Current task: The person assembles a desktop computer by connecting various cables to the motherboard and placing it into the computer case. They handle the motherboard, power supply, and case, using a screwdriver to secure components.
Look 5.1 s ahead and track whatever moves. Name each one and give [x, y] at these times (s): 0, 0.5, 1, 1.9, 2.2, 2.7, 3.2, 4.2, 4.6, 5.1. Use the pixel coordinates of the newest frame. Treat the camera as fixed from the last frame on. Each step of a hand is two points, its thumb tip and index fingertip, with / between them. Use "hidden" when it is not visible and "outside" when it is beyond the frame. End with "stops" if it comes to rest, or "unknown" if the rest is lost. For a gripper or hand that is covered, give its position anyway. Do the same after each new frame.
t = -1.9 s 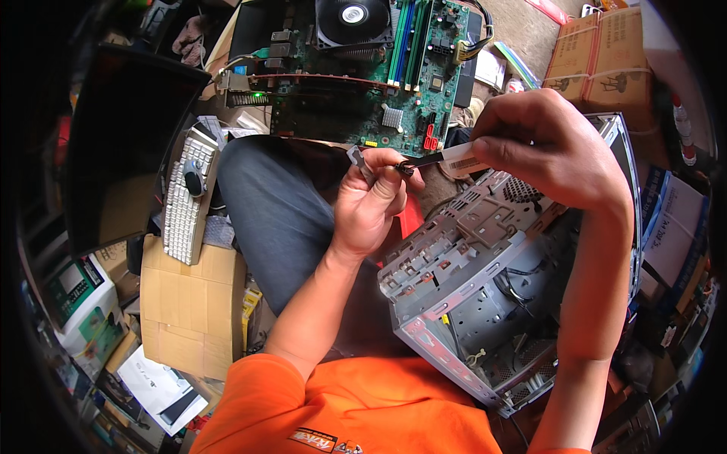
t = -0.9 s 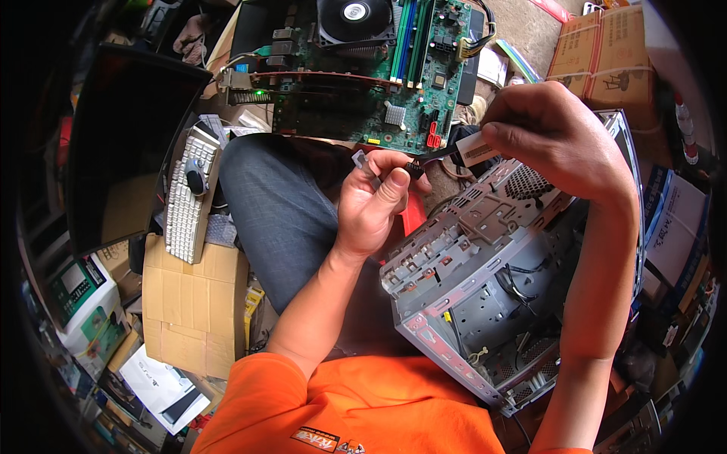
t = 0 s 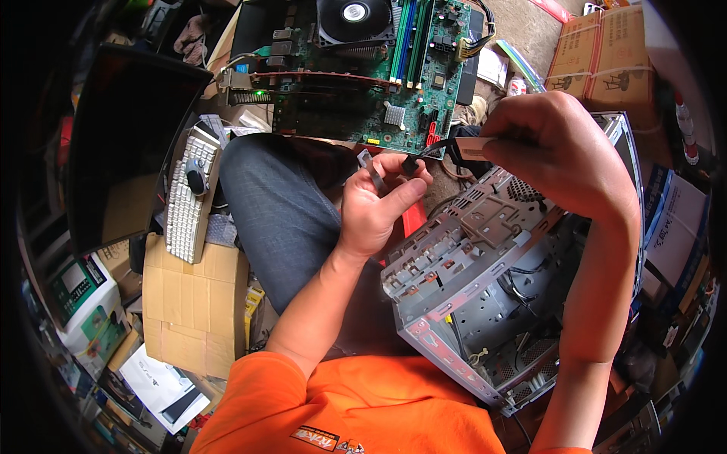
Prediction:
black connector cable with white label: [443, 145] [448, 146] [455, 166] [461, 153] [455, 154] [455, 154] [456, 154] [453, 155] [453, 158] [447, 153]
slim metal tweezers: [373, 171] [376, 172] [425, 182] [428, 159] [424, 160] [425, 162] [427, 163] [428, 161] [427, 161] [421, 163]
left hand: [417, 184]/[416, 160] [417, 182]/[421, 164] [451, 189]/[455, 176] [452, 164]/[446, 160] [447, 162]/[447, 162] [450, 162]/[446, 156] [451, 164]/[447, 158] [451, 161]/[446, 164] [450, 159]/[445, 160] [451, 168]/[450, 167]
right hand: [492, 151]/[495, 143] [497, 150]/[501, 139] [470, 185]/[462, 163] [464, 159]/[469, 150] [459, 153]/[466, 149] [458, 157]/[464, 148] [458, 157]/[463, 147] [455, 158]/[459, 152] [454, 157]/[459, 152] [443, 165]/[446, 150]

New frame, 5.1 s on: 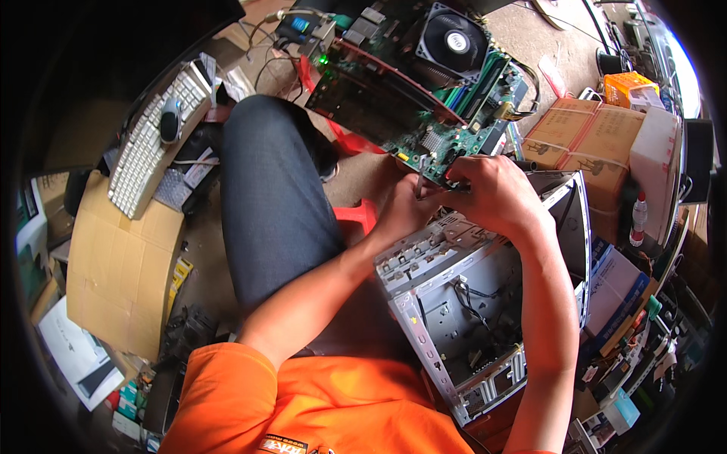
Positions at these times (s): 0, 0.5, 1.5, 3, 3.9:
open metal computer case: [483, 297] [498, 293] [530, 305] [546, 305] [552, 318]
left hand: [446, 198]/[444, 196] [426, 201]/[424, 197] [390, 283]/[390, 228] [292, 232]/[295, 212] [313, 244]/[326, 223]
right hand: [451, 196]/[456, 183] [616, 250]/[613, 246] [560, 308]/[556, 288] [598, 326]/[598, 311] [580, 299]/[572, 288]

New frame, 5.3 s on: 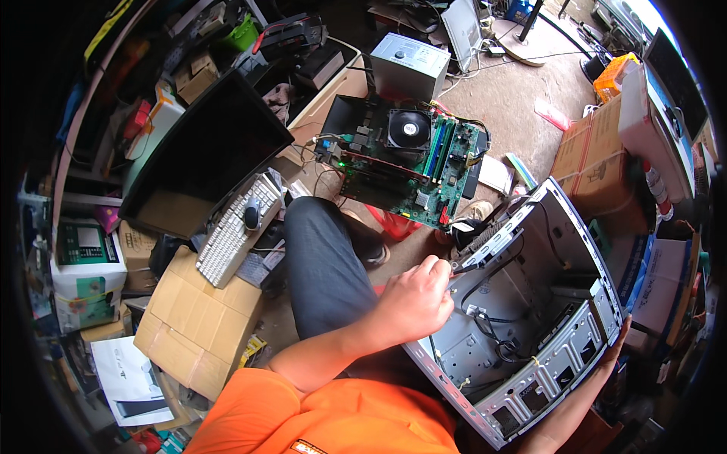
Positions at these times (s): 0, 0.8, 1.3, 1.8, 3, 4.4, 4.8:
slim metal tweezers: [463, 270] [475, 277] stops
left hand: [445, 292]/[442, 278] [472, 300]/[454, 281] stops

